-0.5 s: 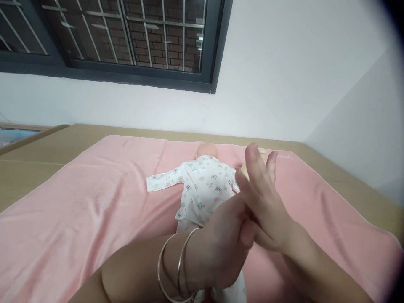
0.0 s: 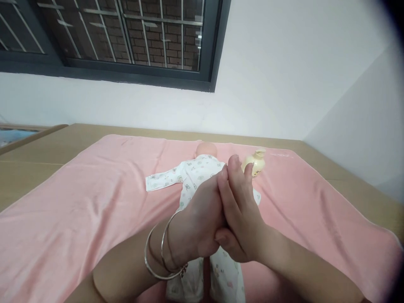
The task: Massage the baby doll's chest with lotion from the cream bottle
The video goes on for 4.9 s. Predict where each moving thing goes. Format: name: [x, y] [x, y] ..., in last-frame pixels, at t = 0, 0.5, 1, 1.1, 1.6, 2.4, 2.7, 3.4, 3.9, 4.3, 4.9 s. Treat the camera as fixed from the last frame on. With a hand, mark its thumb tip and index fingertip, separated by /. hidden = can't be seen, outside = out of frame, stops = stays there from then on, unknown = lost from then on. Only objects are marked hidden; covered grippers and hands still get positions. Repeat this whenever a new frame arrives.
baby doll in white patterned pajamas: [196, 187] [196, 187] [196, 187] [196, 187] [203, 203] [205, 201] [205, 199] [205, 198] [206, 200] [206, 193] [208, 199]
left hand: [235, 167]/[254, 173] [249, 189]/[262, 181] [178, 131]/[197, 133] [182, 136]/[193, 137] [197, 155]/[204, 155] [203, 157]/[209, 159] [204, 160]/[207, 156] [201, 167]/[205, 160] [206, 174]/[207, 165] [202, 164]/[199, 157] [208, 175]/[209, 176]
right hand: [216, 232]/[225, 177] [223, 223]/[225, 174] [200, 201]/[190, 180] [200, 186]/[192, 169] [204, 177]/[207, 164] [205, 175]/[196, 163] [212, 171]/[207, 161] [209, 170]/[202, 163] [210, 178]/[206, 165] [218, 161]/[216, 164] [211, 178]/[202, 172]

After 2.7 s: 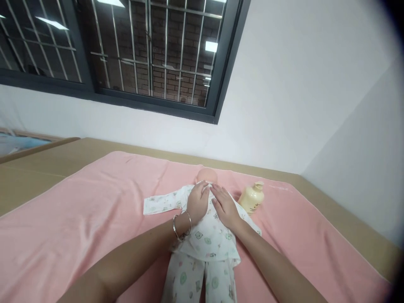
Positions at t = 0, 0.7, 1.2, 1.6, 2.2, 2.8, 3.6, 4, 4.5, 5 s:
left hand: [206, 187]/[210, 183] [203, 194]/[207, 186] [207, 201]/[209, 192] [204, 191]/[202, 183] [209, 203]/[211, 204] [209, 197]/[203, 185] [205, 197]/[204, 187] [209, 198]/[205, 186] [206, 194]/[208, 187] [204, 200]/[205, 199]
right hand: [213, 199]/[209, 188] [211, 198]/[204, 189] [211, 206]/[208, 192] [219, 189]/[217, 191] [212, 207]/[203, 199] [214, 194]/[215, 185] [215, 195]/[214, 186] [214, 195]/[214, 185] [212, 198]/[210, 188] [212, 206]/[208, 199]

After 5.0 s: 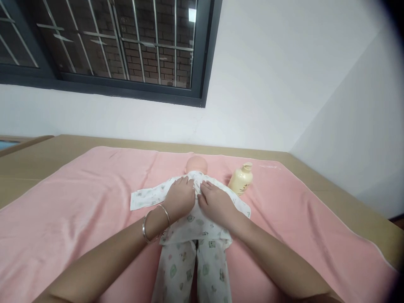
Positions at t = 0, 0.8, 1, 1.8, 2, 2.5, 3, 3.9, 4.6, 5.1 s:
baby doll in white patterned pajamas: [196, 218] [196, 221] [196, 216] [197, 212] [197, 212] [197, 214] [197, 209] stops
left hand: [193, 188]/[194, 187] [195, 199]/[197, 190] [191, 185]/[196, 184] [194, 181]/[191, 175] [194, 181]/[190, 175] [194, 183]/[193, 182] [195, 181]/[190, 171] [196, 184]/[194, 173] stops
right hand: [200, 194]/[197, 187] [196, 197]/[196, 183] [199, 194]/[194, 183] [198, 182]/[204, 176] [198, 183]/[203, 177] [200, 188]/[198, 179] [203, 180]/[202, 172] [201, 186]/[200, 174] stops

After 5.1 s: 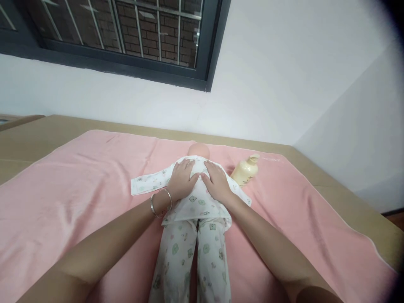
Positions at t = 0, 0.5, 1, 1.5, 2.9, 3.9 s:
left hand: [197, 173]/[195, 162] [196, 172]/[196, 164] [191, 172]/[192, 164] [188, 171]/[190, 159] [179, 158]/[185, 152] [224, 157]/[232, 162]
right hand: [202, 173]/[203, 162] [203, 173]/[204, 165] [206, 176]/[202, 168] [197, 181]/[196, 165] [198, 216]/[187, 213] outside/[197, 259]

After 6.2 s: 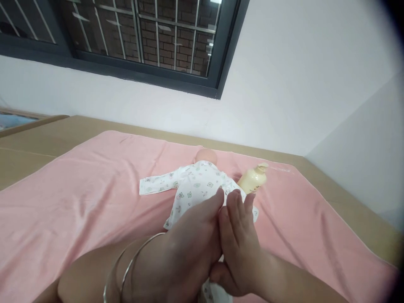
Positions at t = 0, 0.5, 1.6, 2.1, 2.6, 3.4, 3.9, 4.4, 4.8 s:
baby doll in white patterned pajamas: [199, 194] [199, 194] [200, 212] [200, 212] [203, 210] [202, 206] stops
right hand: [200, 274]/[218, 216] [206, 297]/[188, 256] [198, 192]/[202, 174] [205, 187]/[208, 173] [210, 177]/[211, 167] [216, 171]/[213, 166] [209, 183]/[206, 172] [216, 173]/[215, 170] [209, 179]/[204, 172]

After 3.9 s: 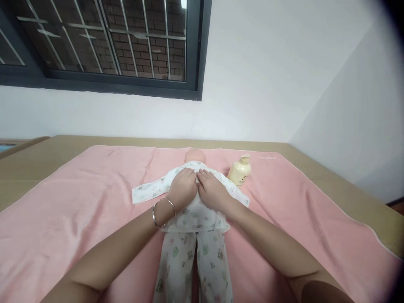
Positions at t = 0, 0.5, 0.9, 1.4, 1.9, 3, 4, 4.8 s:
left hand: [195, 178]/[199, 181] [192, 174]/[192, 173] [192, 173]/[194, 171] [193, 173]/[189, 167] [193, 173]/[190, 168] [192, 175]/[197, 173] [194, 178]/[195, 172] [193, 177]/[194, 170]
right hand: [199, 182]/[195, 172] [204, 172]/[204, 169] [198, 179]/[193, 172] [200, 174]/[201, 166] [200, 174]/[201, 166] [197, 181]/[193, 173] stops

